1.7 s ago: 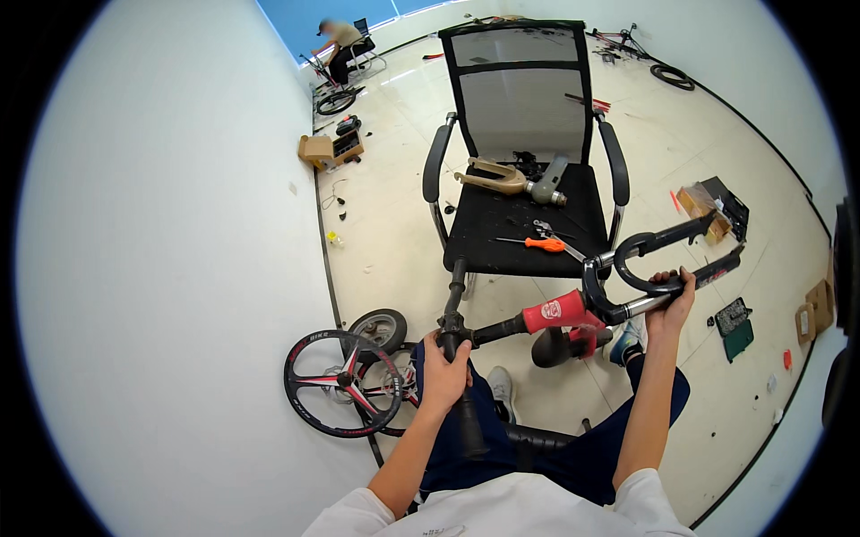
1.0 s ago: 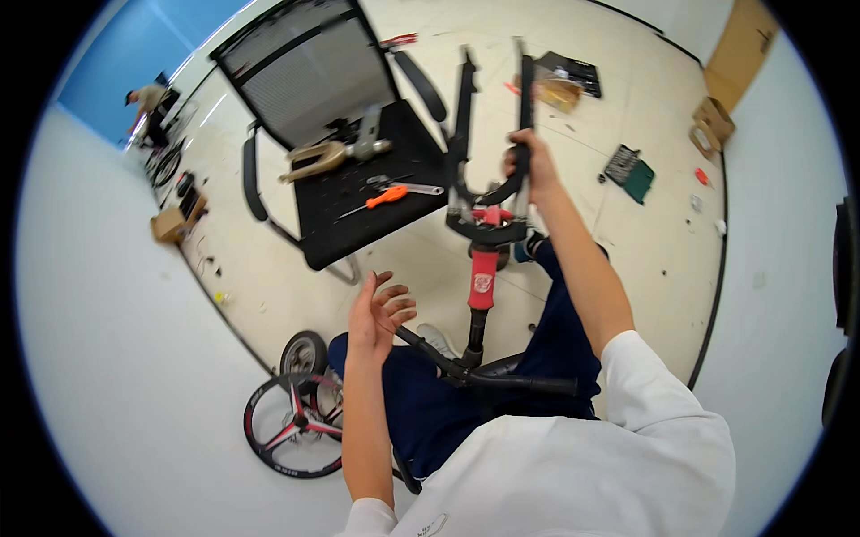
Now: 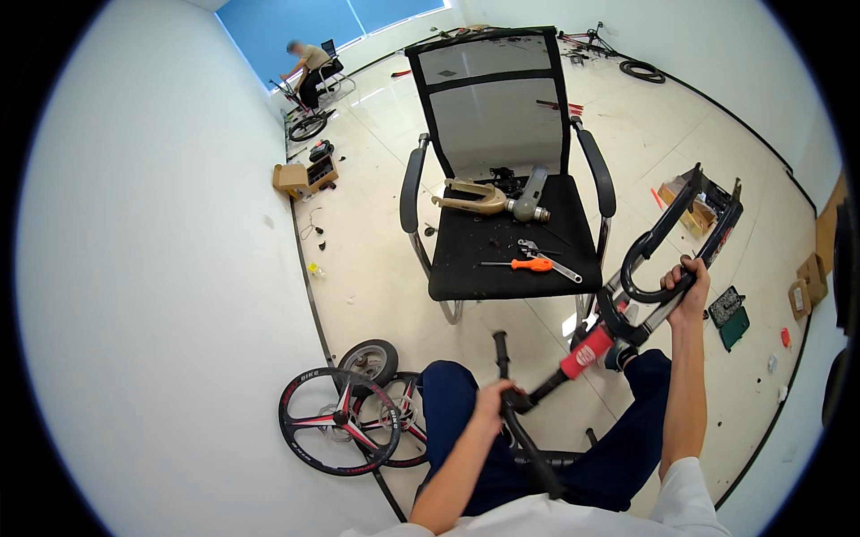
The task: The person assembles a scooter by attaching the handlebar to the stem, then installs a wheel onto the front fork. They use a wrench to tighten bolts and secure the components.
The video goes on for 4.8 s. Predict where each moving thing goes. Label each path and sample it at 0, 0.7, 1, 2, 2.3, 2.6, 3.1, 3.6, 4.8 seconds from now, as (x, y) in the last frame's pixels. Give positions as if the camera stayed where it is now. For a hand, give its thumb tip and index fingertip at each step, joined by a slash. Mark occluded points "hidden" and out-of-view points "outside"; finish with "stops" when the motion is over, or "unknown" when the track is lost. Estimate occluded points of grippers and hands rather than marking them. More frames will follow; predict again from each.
red balance bike with black handlebar and fork: (591, 349) (574, 343) (567, 339) (660, 324) (675, 308) (664, 305) (678, 299) (697, 295) (611, 346)
left hand: (513, 379)/(517, 384) (457, 316)/(456, 323) (454, 329)/(451, 331) (635, 265)/(599, 259) (676, 259)/(633, 246) (696, 255)/(660, 235) (702, 251)/(673, 233) (712, 252)/(683, 237) (377, 440)/(379, 441)
right hand: (692, 257)/(687, 264) (677, 301)/(671, 309) (664, 298)/(658, 304) (619, 379)/(626, 367) (652, 345)/(663, 341) (685, 323)/(691, 313) (699, 307)/(702, 301) (702, 303)/(707, 306) (671, 346)/(675, 353)

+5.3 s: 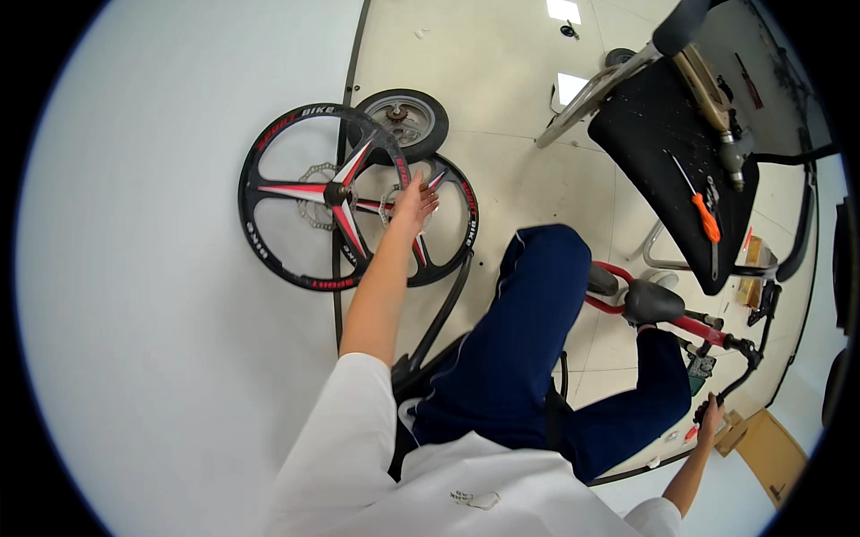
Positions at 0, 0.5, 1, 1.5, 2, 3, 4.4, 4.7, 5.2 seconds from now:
red balance bike with black handlebar and fork: (685, 324) (689, 299) (694, 291) (699, 303) (704, 326) (742, 329) (720, 345) (737, 361) (751, 372)
small gray wheel with black tire: (398, 125) (405, 108) (425, 92) (472, 107) (446, 183) (453, 172) (441, 170) stops
left hand: (420, 171)/(425, 185) (414, 117)/(421, 133) (430, 86)/(431, 91) (476, 108)/(456, 102) (472, 190)/(440, 173) (473, 189)/(460, 196) (455, 295)/(451, 290) (688, 280)/(681, 267) (759, 360)/(759, 352)
right hand: (712, 392)/(710, 401) (716, 365)/(715, 375) (720, 349)/(720, 361) (724, 363)/(723, 375) (726, 374)/(723, 384) (743, 369)/(738, 377) (727, 381)/(720, 385) (732, 393)/(725, 395) (736, 425)/(729, 432)

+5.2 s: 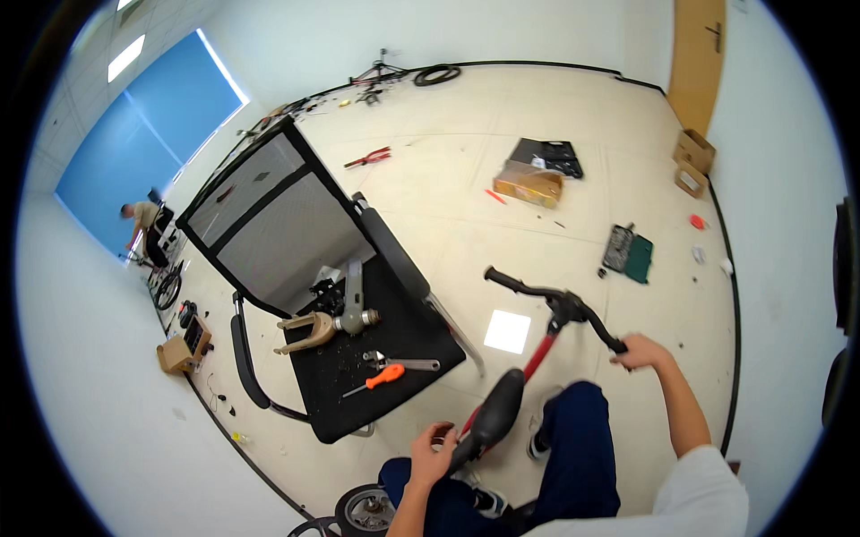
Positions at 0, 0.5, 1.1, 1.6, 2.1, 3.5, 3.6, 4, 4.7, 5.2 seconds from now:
red balance bike with black handlebar and fork: (535, 360) (529, 290) (598, 169) outside outside (281, 44) (281, 46) (278, 50) (263, 70) (249, 73)
left hand: (453, 431)/(451, 425) (505, 253)/(511, 229) (553, 150)/(551, 149) outside outside (254, 50)/(252, 50) (256, 52)/(253, 53) (258, 54)/(256, 55) (248, 79)/(246, 80) (238, 80)/(236, 81)
right hand: (609, 361)/(622, 364) (593, 333)/(612, 336) (690, 187)/(696, 199) outside outside (288, 29)/(293, 30) (288, 30)/(293, 32) (286, 35)/(289, 37) (265, 59)/(269, 60) (252, 65)/(256, 66)

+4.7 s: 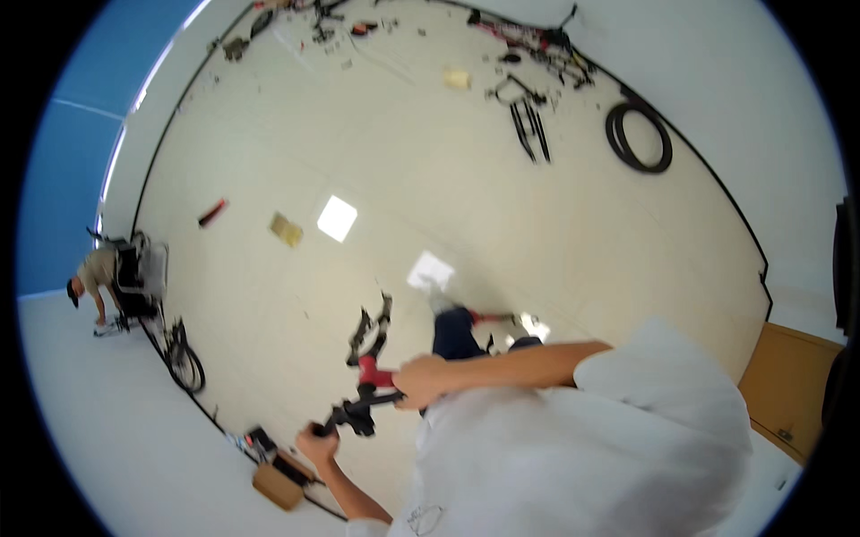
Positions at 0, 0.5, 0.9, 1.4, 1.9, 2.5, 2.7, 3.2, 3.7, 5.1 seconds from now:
red balance bike with black handlebar and fork: (374, 380) (229, 175) (207, 87) (204, 29) outside (221, 3) (227, 4) (238, 1) stops
left hand: (325, 423)/(318, 428) (200, 232)/(194, 238) (178, 131)/(173, 134) (181, 54)/(177, 57) (190, 16)/(187, 18) (208, 15)/(204, 16) (213, 14)/(210, 16) (225, 9)/(222, 9) (227, 9)/(224, 9) outside
right hand: (399, 408)/(418, 394) (235, 167)/(255, 163) (209, 71)/(222, 69) (205, 17)/(213, 17) outside outside outside outside outside outside

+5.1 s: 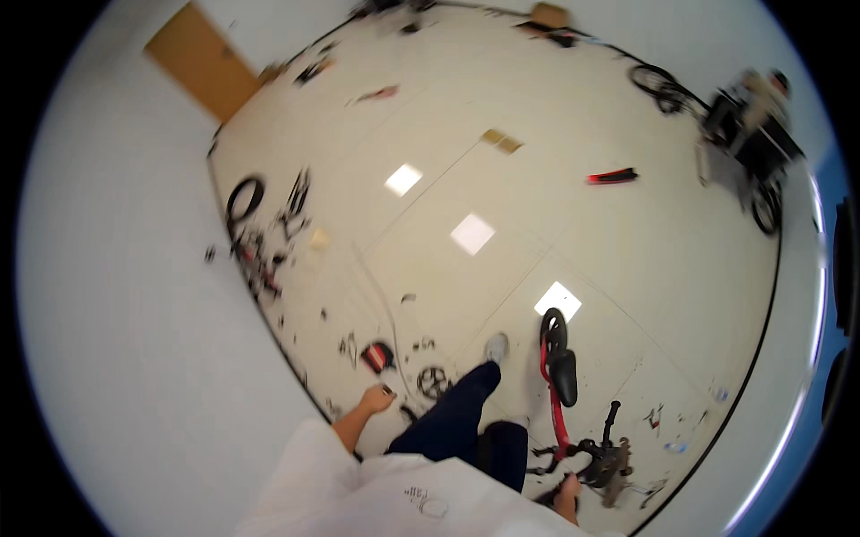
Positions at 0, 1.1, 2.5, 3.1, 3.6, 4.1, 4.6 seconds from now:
red balance bike with black handlebar and fork: (559, 419) (545, 310) (415, 80) (402, 60) (436, 36) (525, 77) (616, 154)
left hand: (395, 396)/(389, 395) (310, 270)/(313, 275) (388, 91)/(398, 98) (384, 30)/(378, 36) outside (541, 15)/(526, 17) (657, 94)/(638, 85)
right hand: (567, 470)/(565, 476) (579, 338)/(588, 347) (419, 70)/(422, 73) (406, 63)/(411, 68) (422, 50)/(425, 55) (493, 88)/(495, 94) (565, 135)/(564, 146)

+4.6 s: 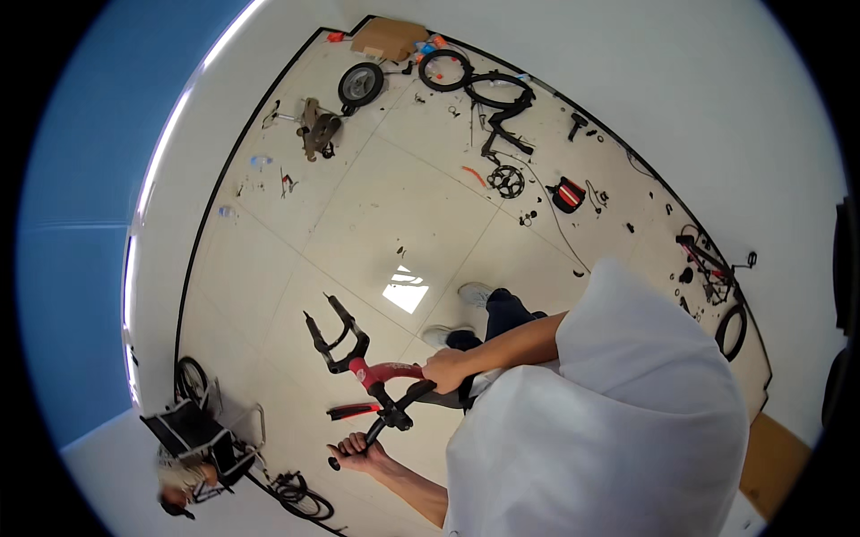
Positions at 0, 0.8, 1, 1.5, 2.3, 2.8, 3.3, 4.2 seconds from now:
red balance bike with black handlebar and fork: (379, 376) (397, 313) (421, 291) (412, 311) (391, 382) (410, 482) (444, 534) outside
left hand: (323, 446)/(345, 454) (305, 299)/(309, 321) (308, 275)/(323, 276) (331, 279)/(343, 290) (329, 434)/(344, 448) (387, 507)/(396, 512) outside outside
right hand: (438, 390)/(438, 380) (431, 351)/(433, 341) (449, 342)/(452, 331) (455, 355)/(462, 335) (443, 397)/(445, 384) (434, 486)/(439, 469) (446, 530)/(441, 520) outside

